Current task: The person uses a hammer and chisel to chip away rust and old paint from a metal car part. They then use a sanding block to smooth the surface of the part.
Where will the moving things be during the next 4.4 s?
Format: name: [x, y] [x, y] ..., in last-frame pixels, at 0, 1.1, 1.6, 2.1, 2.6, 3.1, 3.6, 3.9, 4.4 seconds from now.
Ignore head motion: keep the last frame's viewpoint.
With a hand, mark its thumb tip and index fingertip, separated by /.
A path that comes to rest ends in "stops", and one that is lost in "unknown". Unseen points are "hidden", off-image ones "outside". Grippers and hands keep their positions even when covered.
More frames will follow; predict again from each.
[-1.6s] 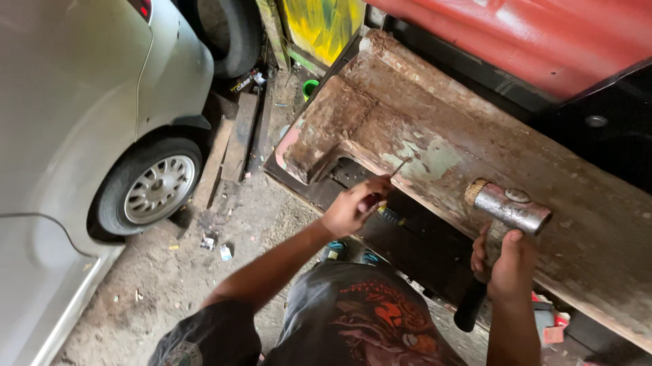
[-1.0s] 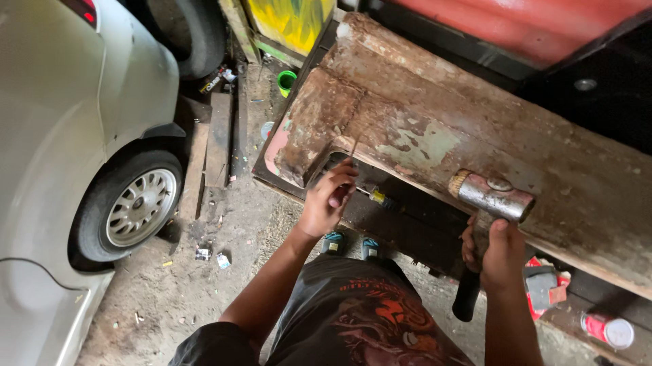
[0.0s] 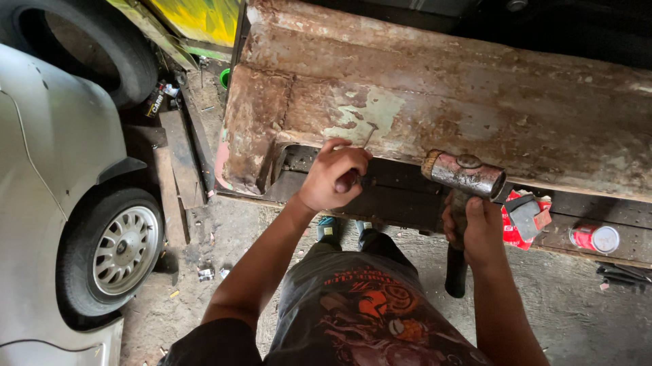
steel hammer with black grip: [461, 193] [467, 206] [455, 217] [424, 264] [414, 235] [423, 229] [429, 222] [432, 237] [437, 221]
red-handled chisel: [354, 165] [365, 166] [377, 165] [387, 171] [386, 169] [388, 174] [393, 172] [394, 172] [392, 180]
left hand: [357, 182]/[358, 172] [375, 180]/[373, 173] [386, 184]/[383, 173] [395, 186]/[394, 173] [397, 184]/[396, 169] [394, 182]/[397, 172] [406, 186]/[402, 172] [401, 181]/[402, 169] [398, 189]/[401, 179]
right hand: [477, 193]/[451, 201] [480, 211]/[455, 215] [454, 235]/[449, 224] [418, 252]/[427, 233] [409, 244]/[419, 225] [436, 245]/[431, 228] [439, 243]/[434, 224] [436, 242]/[438, 223] [437, 244]/[442, 218]

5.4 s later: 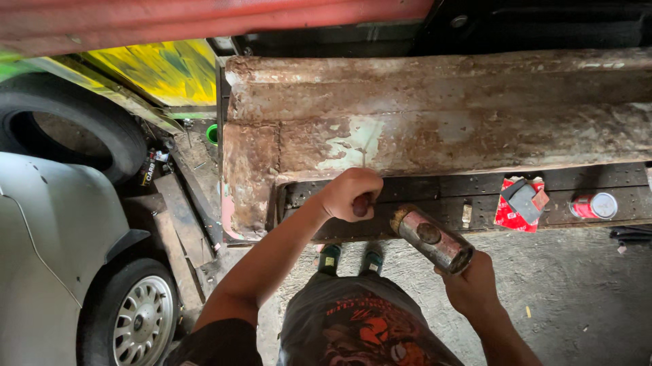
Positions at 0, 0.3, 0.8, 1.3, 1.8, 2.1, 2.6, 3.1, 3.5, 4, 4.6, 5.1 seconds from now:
steel hammer with black grip: [435, 243] [416, 266] [415, 262] [408, 250] [409, 264] [411, 270] [410, 265] [407, 259] [409, 249] [432, 221] [442, 186] [406, 213]
red-handled chisel: [362, 195] [368, 202] [364, 200] [368, 199] [373, 197] [367, 194] [370, 201] [369, 202] [365, 197] [350, 199] [328, 200] [309, 230]
left hand: [368, 209]/[368, 199] [370, 216]/[374, 204] [370, 212]/[370, 202] [372, 213]/[375, 201] [379, 209]/[379, 199] [373, 207]/[373, 194] [379, 221]/[376, 203] [373, 225]/[376, 204] [366, 209]/[370, 200] [361, 208]/[356, 201] [347, 194]/[335, 190] [287, 218]/[293, 216]
right hand: [436, 265]/[436, 241] [412, 269]/[425, 250] [413, 269]/[421, 252] [405, 270]/[419, 248] [403, 265]/[417, 246] [405, 278]/[416, 254] [404, 271]/[412, 250] [402, 272]/[414, 253] [399, 263]/[413, 243] [431, 238]/[439, 227] [436, 208]/[444, 189] [405, 226]/[406, 204]

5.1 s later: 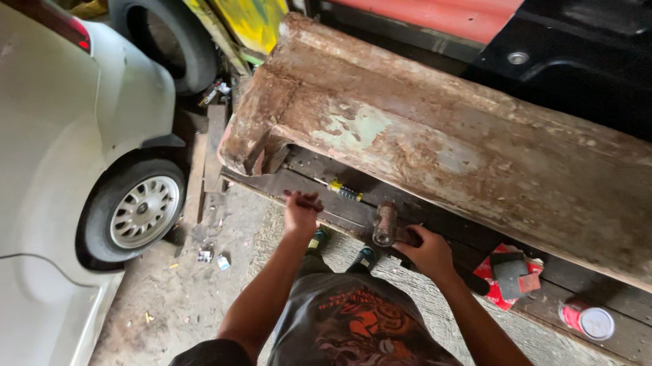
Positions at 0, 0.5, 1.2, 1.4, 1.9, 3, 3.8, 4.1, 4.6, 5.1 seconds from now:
steel hammer with black grip: [401, 234] [414, 233] [422, 234] [421, 228] [423, 225] [420, 224] [437, 238] stops
red-handled chisel: [306, 202] [348, 212] [369, 223] [369, 222] [372, 221] [363, 216] [385, 220] stops
grey sanding pad: [510, 277] [510, 277] [510, 277] [510, 277] [510, 277] [510, 277] [510, 277] [510, 277] [523, 283] [526, 280]
left hand: [293, 183]/[299, 184] [348, 197]/[345, 198] [363, 215]/[356, 219] [362, 212]/[355, 222] [367, 212]/[364, 222] [350, 215]/[341, 208] [390, 239]/[396, 231] [420, 251]/[424, 241] [460, 262]/[458, 249] [465, 269]/[464, 249]
right hand: [394, 246]/[408, 228] [399, 240]/[412, 232] [411, 243]/[427, 227] [410, 237]/[426, 223] [411, 232]/[428, 217] [412, 236]/[425, 215] [463, 300]/[490, 297] [474, 304]/[498, 301] [485, 275]/[501, 267] [476, 274]/[500, 248]

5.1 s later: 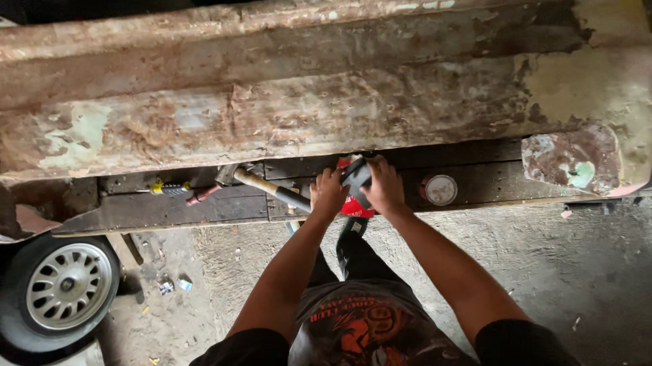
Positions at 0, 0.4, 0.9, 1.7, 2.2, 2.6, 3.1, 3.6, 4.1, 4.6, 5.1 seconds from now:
grey sanding pad: [360, 179] [363, 185] [360, 173] [445, 90] [409, 95] [377, 110] [433, 98] [475, 88] [499, 80] [528, 79] [513, 87]
left hand: [351, 184]/[344, 166] [355, 175]/[351, 169] [351, 167]/[349, 166] [339, 120]/[335, 82] [343, 107]/[331, 66] [343, 119]/[334, 81] [350, 123]/[342, 85] [350, 122]/[343, 84] [330, 118]/[321, 82] [372, 110]/[366, 85] [416, 106]/[406, 72]
right hand: [354, 186]/[360, 151] [357, 165]/[364, 155] [358, 177]/[367, 163] [439, 106]/[436, 81] [388, 122]/[417, 77] [365, 156]/[385, 104] [394, 141]/[428, 90] [422, 110]/[465, 70] [433, 100]/[483, 64] [456, 104]/[515, 70] [453, 133]/[506, 84]

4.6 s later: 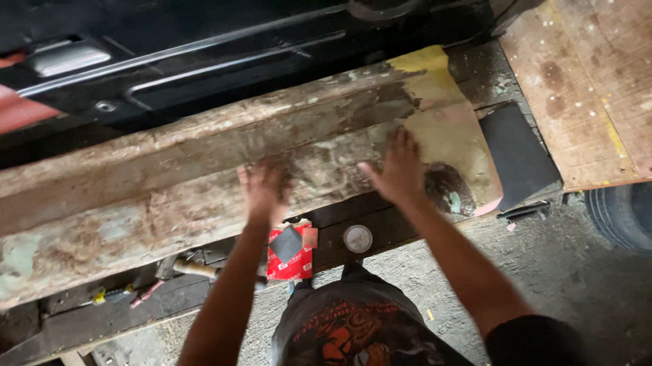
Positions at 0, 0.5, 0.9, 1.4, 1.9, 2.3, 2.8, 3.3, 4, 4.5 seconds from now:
grey sanding pad: [397, 138] [385, 148] [389, 146] [386, 159] [423, 157] [448, 154] [449, 140] [435, 155] [426, 154] [416, 150]
left hand: [292, 183]/[284, 163] [326, 173]/[312, 147] [322, 175]/[307, 151] [322, 177]/[306, 151] [321, 175]/[305, 150] [328, 173]/[311, 147] [408, 163]/[407, 135] [382, 159]/[373, 129] [387, 154]/[375, 130] [391, 156]/[378, 131]
right hand: [356, 165]/[392, 131] [358, 189]/[387, 143] [359, 185]/[385, 140] [367, 193]/[399, 148] [401, 192]/[432, 149] [420, 197]/[455, 156] [430, 162]/[440, 140] [432, 180]/[426, 161] [423, 177]/[417, 156] [421, 180]/[413, 157]

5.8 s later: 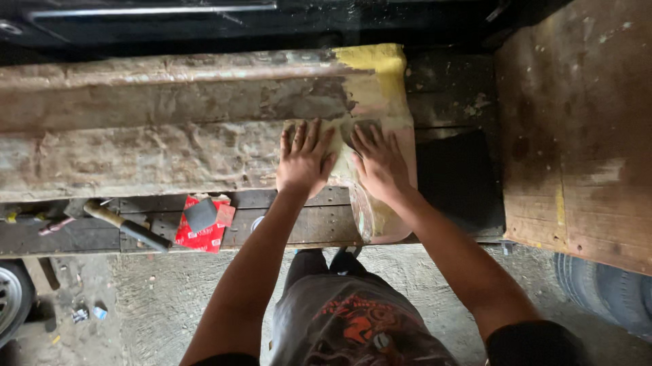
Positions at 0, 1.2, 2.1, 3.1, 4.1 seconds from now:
grey sanding pad: [365, 135] [372, 177] [359, 158] [365, 123] [371, 149]
left hand: [335, 152]/[332, 125] [330, 150]/[327, 121] [332, 152]/[330, 123] [326, 152]/[319, 124] [325, 164]/[319, 135]
right hand: [354, 160]/[356, 136] [363, 204]/[363, 175] [349, 176]/[349, 152] [356, 149]/[360, 127] [366, 162]/[365, 135]

